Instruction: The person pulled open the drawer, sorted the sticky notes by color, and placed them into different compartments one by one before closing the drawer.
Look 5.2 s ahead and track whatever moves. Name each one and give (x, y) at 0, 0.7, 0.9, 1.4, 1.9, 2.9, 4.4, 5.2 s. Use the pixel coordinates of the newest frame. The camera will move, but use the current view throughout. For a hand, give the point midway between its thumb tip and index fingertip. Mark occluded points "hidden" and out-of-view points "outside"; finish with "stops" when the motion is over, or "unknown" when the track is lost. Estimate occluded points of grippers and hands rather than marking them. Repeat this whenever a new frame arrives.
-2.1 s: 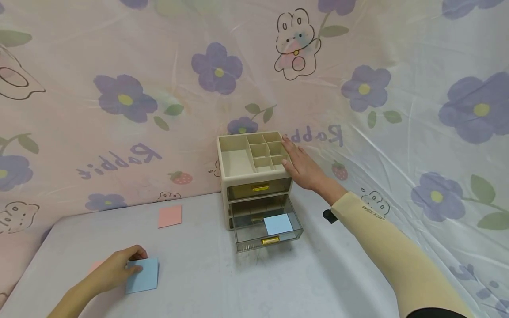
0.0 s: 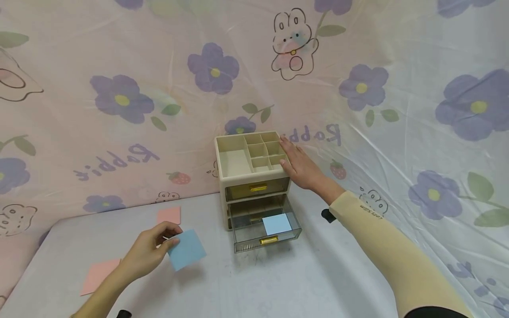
blue sticky note pad: (185, 250) (212, 231) (221, 225) (239, 224) (248, 224) (251, 231) stops
left hand: (181, 240) (207, 220) (216, 215) (236, 213) (247, 212) (255, 225) (251, 223) (251, 223)

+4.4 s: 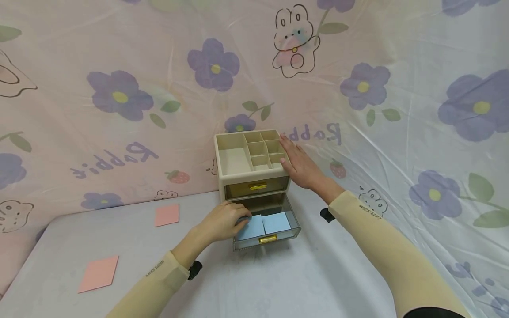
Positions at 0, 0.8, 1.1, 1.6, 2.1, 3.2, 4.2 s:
left hand: (251, 222) (251, 222) (255, 222) (270, 234) (281, 263) (278, 254) (278, 249)

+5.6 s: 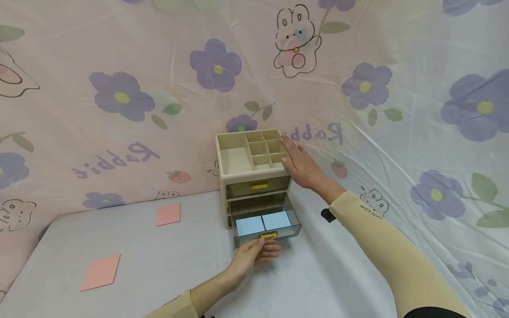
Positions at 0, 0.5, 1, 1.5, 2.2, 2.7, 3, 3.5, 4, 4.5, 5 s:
blue sticky note pad: (250, 226) (249, 223) (248, 219) (247, 214) (244, 206) (242, 203) hidden hidden hidden hidden hidden
translucent drawer with yellow handle: (265, 226) (264, 224) (264, 220) (262, 216) (259, 209) (257, 206) stops
left hand: (274, 241) (272, 238) (270, 233) (268, 227) (264, 217) (261, 209) (261, 207) (261, 204) (263, 208) (264, 219) (262, 220)

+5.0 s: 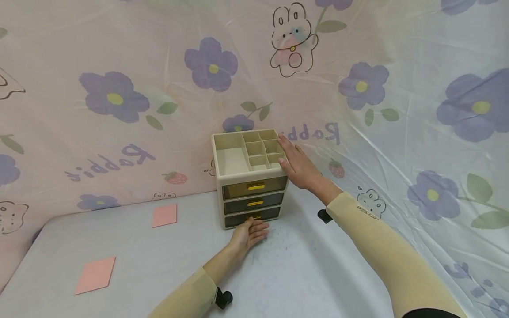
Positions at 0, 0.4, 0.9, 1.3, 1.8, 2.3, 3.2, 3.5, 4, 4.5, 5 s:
translucent drawer with yellow handle: (254, 216) (254, 216) (253, 215) (253, 216) (254, 218) (254, 220) (255, 226) (256, 228) (257, 230) (257, 233) (257, 234)
left hand: (260, 221) (257, 220) (255, 219) (255, 220) (256, 223) (258, 226) (260, 236) (261, 239) (262, 246) (264, 253) (263, 256)

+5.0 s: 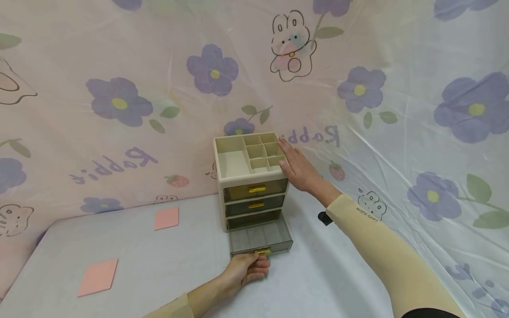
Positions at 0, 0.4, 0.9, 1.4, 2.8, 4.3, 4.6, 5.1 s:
left hand: (266, 259) (268, 261) (265, 263) (258, 256) (151, 228) (103, 273) stops

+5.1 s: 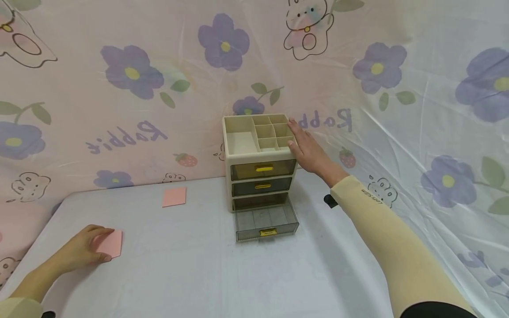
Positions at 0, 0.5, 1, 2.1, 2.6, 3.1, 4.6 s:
pink sticky note pad: (107, 246) (105, 247) (109, 246) (165, 228) (193, 219) (219, 209) (276, 212)
left hand: (111, 246) (108, 242) (109, 235) (164, 215) (192, 206) (217, 198) (278, 203)

